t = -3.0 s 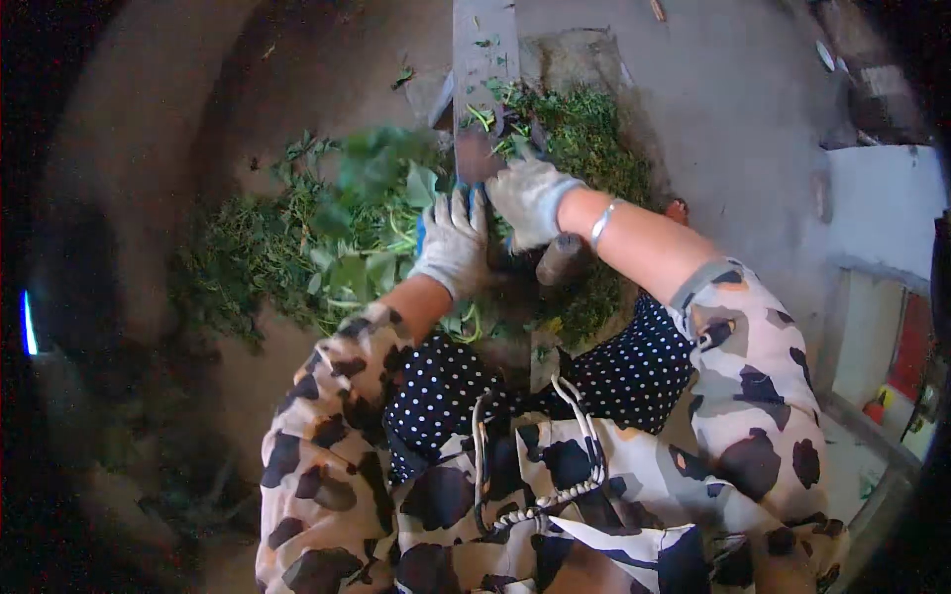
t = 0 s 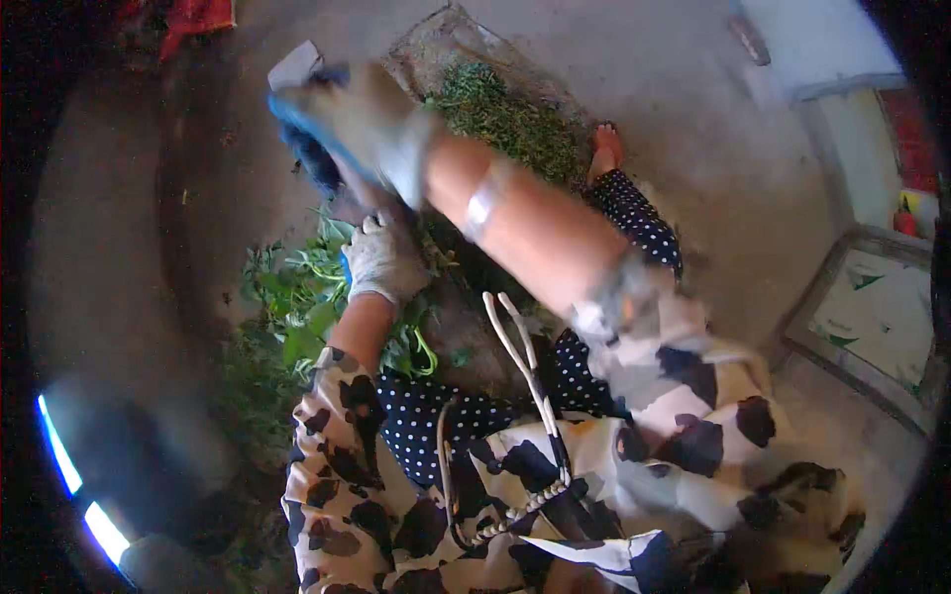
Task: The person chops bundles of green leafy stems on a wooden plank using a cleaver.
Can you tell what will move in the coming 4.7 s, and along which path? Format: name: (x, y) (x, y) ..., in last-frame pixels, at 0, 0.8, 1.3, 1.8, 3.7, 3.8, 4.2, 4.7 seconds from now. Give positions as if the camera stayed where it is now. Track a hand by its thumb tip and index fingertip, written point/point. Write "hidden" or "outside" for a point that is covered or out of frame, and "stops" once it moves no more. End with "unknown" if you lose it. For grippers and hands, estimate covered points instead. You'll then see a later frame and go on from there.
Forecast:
cleaver with wooden handle: (389, 200) (389, 200) (389, 200) (389, 200) (423, 161) (410, 134) (435, 233) (430, 249)
bundle of green leafy stems: (334, 285) (335, 261) (327, 280) (341, 303) (348, 297) stops
left hand: (427, 258)/(385, 216) (424, 274)/(378, 217) (421, 274)/(380, 215) (426, 268)/(392, 217) (409, 280)/(380, 234) (403, 280)/(377, 237) (411, 286)/(382, 243) (419, 286)/(390, 244)
right hand: (295, 123)/(306, 128) (465, 233)/(442, 217) (529, 245)/(492, 226) (427, 264)/(399, 212) (337, 82)/(328, 80) (316, 44)/(310, 47) (375, 146)/(371, 134) (385, 177)/(380, 162)

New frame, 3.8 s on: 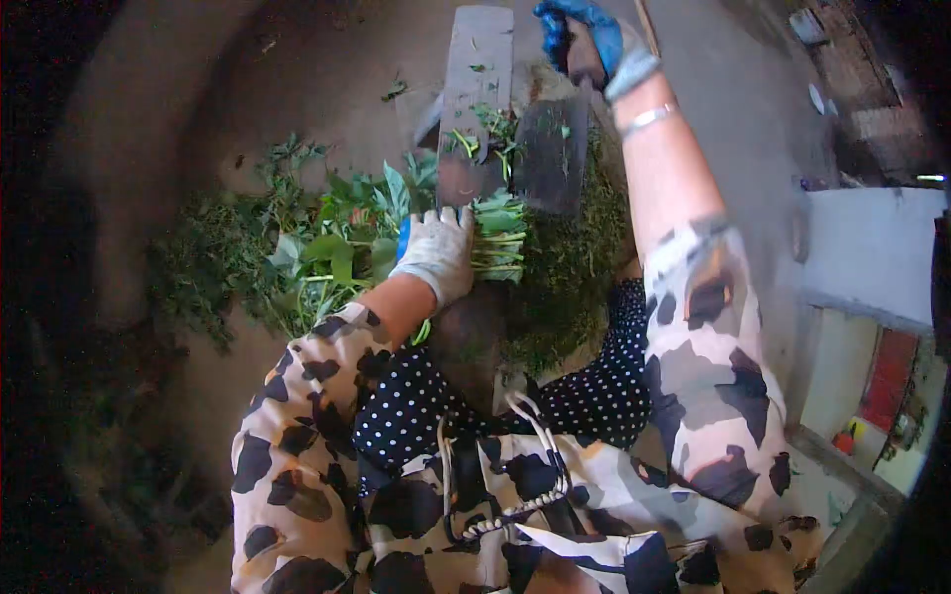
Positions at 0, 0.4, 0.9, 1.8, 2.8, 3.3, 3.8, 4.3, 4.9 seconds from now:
cleaver with wooden handle: (559, 141) (548, 237) (536, 247) (517, 220) (529, 240) stops
bundle of green leafy stems: (389, 238) (392, 242) (393, 241) (400, 237) (404, 228) (265, 253) (81, 300) (396, 208) (386, 207)
left hand: (459, 255)/(458, 202) (461, 264)/(458, 210) (467, 269)/(464, 215) (484, 255)/(479, 208) (489, 248)/(482, 213) (258, 309)/(232, 251) (187, 358)/(96, 292) (492, 227)/(488, 186) (483, 227)/(481, 181)
right hand: (553, 13)/(543, 10) (563, 136)/(561, 123) (553, 166)/(552, 150) (541, 217)/(529, 206) (455, 320)/(471, 299) (217, 325)/(213, 303) (254, 353)/(240, 349) (476, 262)/(460, 263) (552, 237)/(551, 187)

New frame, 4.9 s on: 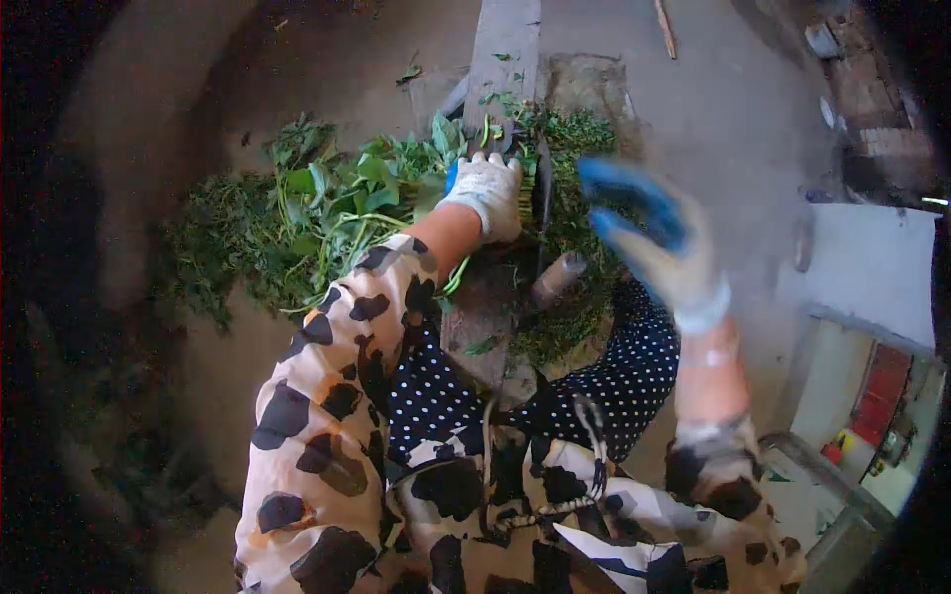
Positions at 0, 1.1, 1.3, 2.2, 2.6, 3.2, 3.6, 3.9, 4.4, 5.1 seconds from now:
cleaver with wooden handle: (545, 223) (545, 223) (545, 223) (567, 223) (556, 204) (550, 209) (549, 208) (586, 163) (584, 169) (545, 196)
bundle of green leafy stems: (404, 190) (380, 207) (395, 205) (407, 210) (406, 208) (406, 211) (407, 210) (409, 205) (411, 202) (398, 200)
left hand: (505, 217)/(504, 170) (473, 255)/(474, 181) (469, 224)/(474, 184) (477, 241)/(483, 198) (482, 242)/(487, 200) (487, 245)/(494, 207) (495, 240)/(501, 201) (498, 243)/(505, 201) (504, 243)/(509, 198) (464, 232)/(482, 181)
right hand: (599, 229)/(595, 179) (517, 232)/(504, 184) (548, 195)/(542, 146) (602, 133)/(590, 126) (589, 182)/(575, 179) (597, 193)/(591, 190) (587, 218)/(571, 228) (604, 33)/(587, 45) (597, 55)/(587, 62) (554, 218)/(550, 213)

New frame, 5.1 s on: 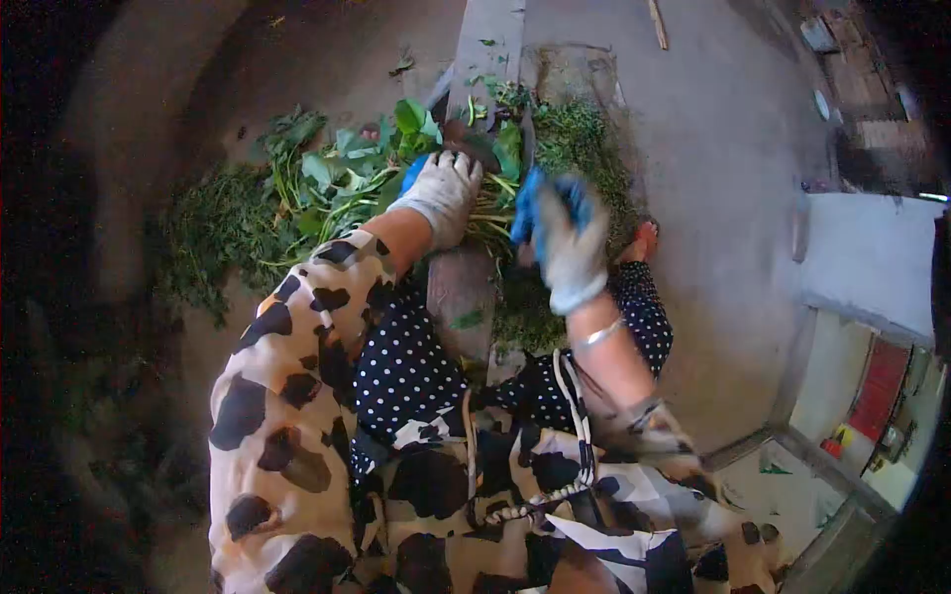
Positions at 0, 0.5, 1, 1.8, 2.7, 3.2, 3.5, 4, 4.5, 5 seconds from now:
cleaver with wooden handle: (529, 171) (541, 197) (543, 194) (570, 145) (527, 187) (508, 206) stops
bundle of green leafy stems: (386, 181) (390, 184) (393, 187) (401, 191) (403, 188) (388, 200) (386, 202) (386, 200) (391, 204) (393, 196)
left hand: (452, 212)/(469, 162) (467, 209)/(472, 176) (476, 215)/(482, 178) (483, 224)/(489, 184) (497, 208)/(493, 169) (498, 221)/(493, 192) (499, 210)/(497, 171) (501, 214)/(499, 177) (503, 211)/(500, 173) (501, 206)/(498, 179)
right hand: (535, 188)/(531, 184) (576, 136)/(576, 136) (595, 108)/(588, 118) (588, 10)/(576, 25) (537, 226)/(526, 218) (455, 164)/(477, 111) (461, 120)/(463, 113) (478, 152)/(497, 133) (495, 86)/(499, 72) (467, 138)/(462, 116)

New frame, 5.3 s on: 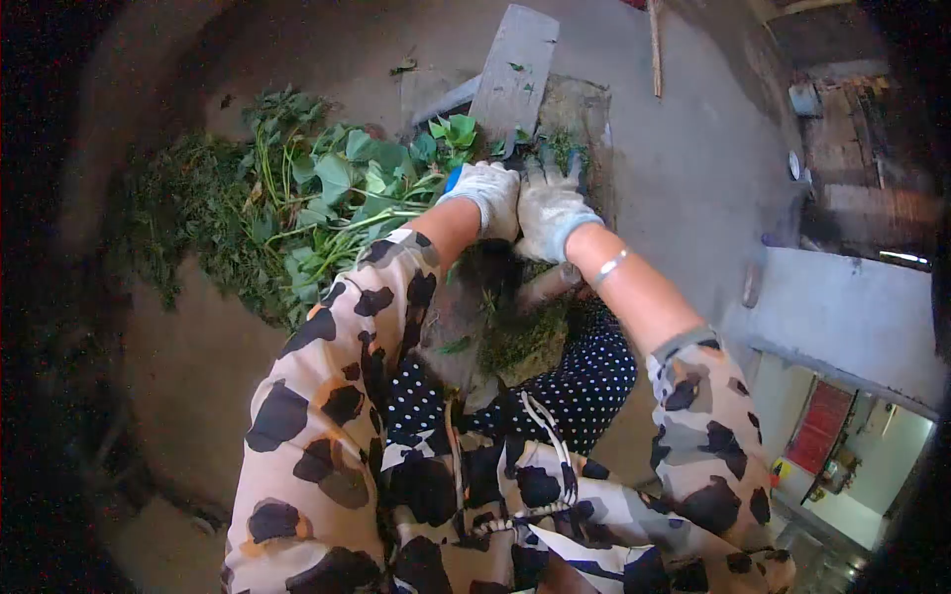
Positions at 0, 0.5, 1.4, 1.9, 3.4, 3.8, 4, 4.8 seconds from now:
cleaver with wooden handle: (538, 279) (538, 279) (551, 216) (583, 219) (582, 228) (609, 203) (563, 228) (552, 264)
left hand: (507, 234)/(504, 188) (470, 245)/(471, 174) (464, 231)/(473, 192) (467, 237)/(475, 199) (480, 252)/(488, 210) (491, 248)/(494, 211) (494, 248)/(495, 209) (494, 241)/(497, 197)
right hand: (519, 248)/(525, 175) (515, 251)/(515, 176) (536, 248)/(550, 221) (619, 156)/(618, 154) (613, 153)/(604, 158) (655, 85)/(636, 96) (577, 231)/(568, 225) (550, 192)/(538, 174)

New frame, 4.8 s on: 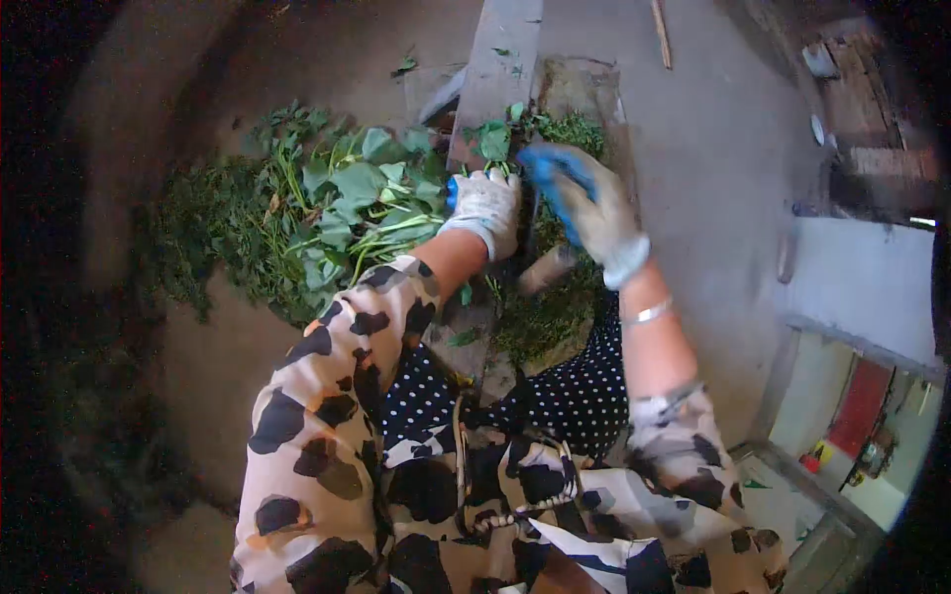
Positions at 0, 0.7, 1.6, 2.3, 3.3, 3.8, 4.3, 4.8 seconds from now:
cleaver with wooden handle: (532, 238) (532, 238) (532, 238) (602, 165) (565, 207) (558, 215) (549, 212) (556, 202)
bundle of green leafy stems: (398, 205) (399, 199) (386, 225) (398, 205) (400, 211) (404, 210) (406, 209) (410, 201)
left hand: (503, 231)/(502, 186) (512, 236)/(510, 186) (472, 262)/(472, 194) (478, 230)/(484, 186) (485, 237)/(492, 186) (490, 231)/(496, 194) (495, 235)/(500, 195) (503, 227)/(505, 191)
right hand: (535, 179)/(526, 161) (532, 241)/(530, 163) (517, 254)/(497, 188) (608, 67)/(601, 63) (604, 132)/(595, 139) (608, 136)/(594, 146) (589, 162)/(581, 174) (600, 151)/(589, 152)

